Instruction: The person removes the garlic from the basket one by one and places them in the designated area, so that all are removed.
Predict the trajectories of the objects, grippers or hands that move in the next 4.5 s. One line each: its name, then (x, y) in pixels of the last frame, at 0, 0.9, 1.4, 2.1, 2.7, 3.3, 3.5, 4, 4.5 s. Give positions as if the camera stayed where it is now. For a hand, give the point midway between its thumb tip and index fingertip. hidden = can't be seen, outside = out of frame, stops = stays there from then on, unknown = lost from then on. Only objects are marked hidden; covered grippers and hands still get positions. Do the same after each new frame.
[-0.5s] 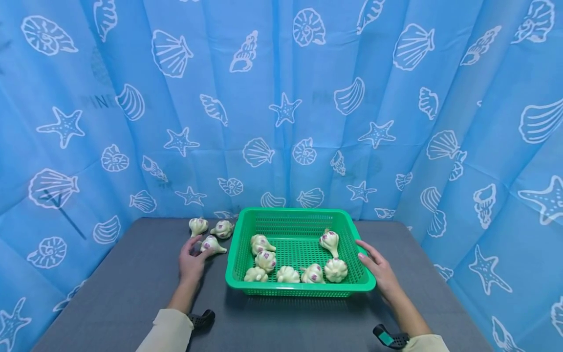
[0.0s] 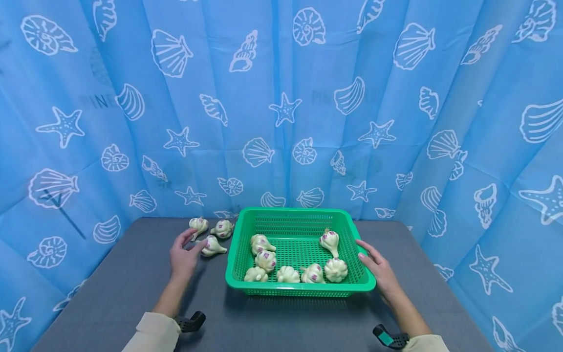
white garlic bulb: (255, 276) (255, 276) (255, 276) (255, 276) (256, 275) (256, 274) (256, 273) (257, 272) (263, 253)
left hand: (206, 235) (258, 239) (271, 260) (273, 276) (267, 278) (266, 273) (268, 268) (272, 267) (272, 242)

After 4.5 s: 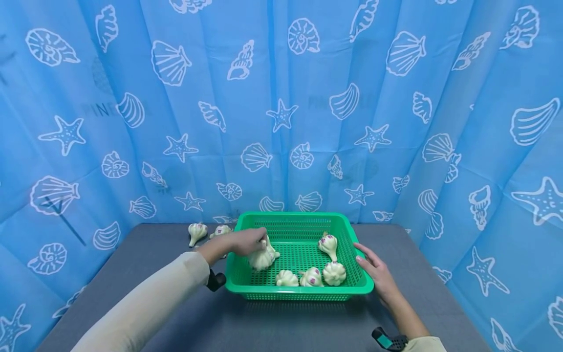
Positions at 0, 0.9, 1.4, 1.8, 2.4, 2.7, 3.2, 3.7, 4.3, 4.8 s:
white garlic bulb: (261, 257) (236, 217) (221, 214) (208, 215) (193, 227) (190, 232) (187, 240) (185, 246) (181, 247) (180, 249)
left hand: (271, 246) (232, 210) (215, 208) (203, 211) (187, 221) (185, 226) (181, 234) (180, 240) (176, 244) (176, 250)

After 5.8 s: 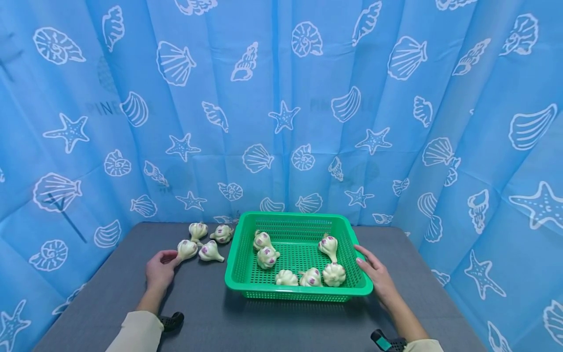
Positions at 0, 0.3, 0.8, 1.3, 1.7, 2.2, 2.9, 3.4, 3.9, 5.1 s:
left hand: (182, 256) (182, 257) (180, 259) (184, 249) (197, 235) (229, 229) (266, 229) (278, 234) (281, 240) (279, 264)

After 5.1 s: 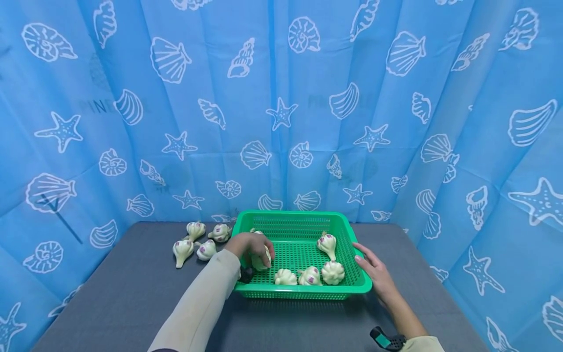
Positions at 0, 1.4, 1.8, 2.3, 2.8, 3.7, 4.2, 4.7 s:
white garlic bulb: (261, 258) (256, 241) (245, 238) (222, 233) (192, 236) (157, 249) stops
left hand: (277, 263) (272, 245) (259, 239) (232, 233) (199, 234) (161, 246) stops

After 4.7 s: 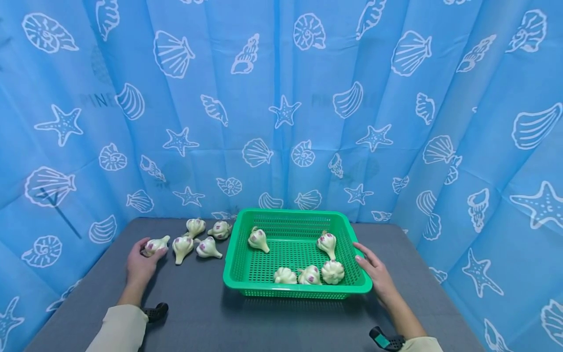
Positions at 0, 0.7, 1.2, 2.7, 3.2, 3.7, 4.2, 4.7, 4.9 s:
left hand: (160, 244) (163, 244) (161, 244) (200, 216) (236, 208) (264, 209) (273, 215) (277, 221) (278, 222)

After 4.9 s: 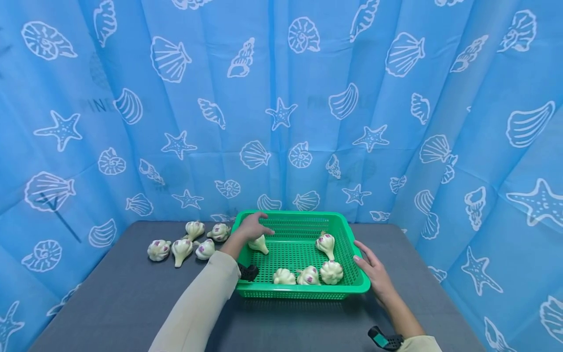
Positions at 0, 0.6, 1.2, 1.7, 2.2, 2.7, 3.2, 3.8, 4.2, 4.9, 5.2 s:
white garlic bulb: (258, 242) (261, 245) (271, 247) (271, 249) (272, 249) (272, 232) (267, 218) (240, 212) (216, 222) (199, 254) (199, 261)
left hand: (277, 224) (276, 234) (277, 243) (279, 247) (279, 248) (279, 233) (274, 220) (247, 210) (221, 220) (204, 251) (204, 259)

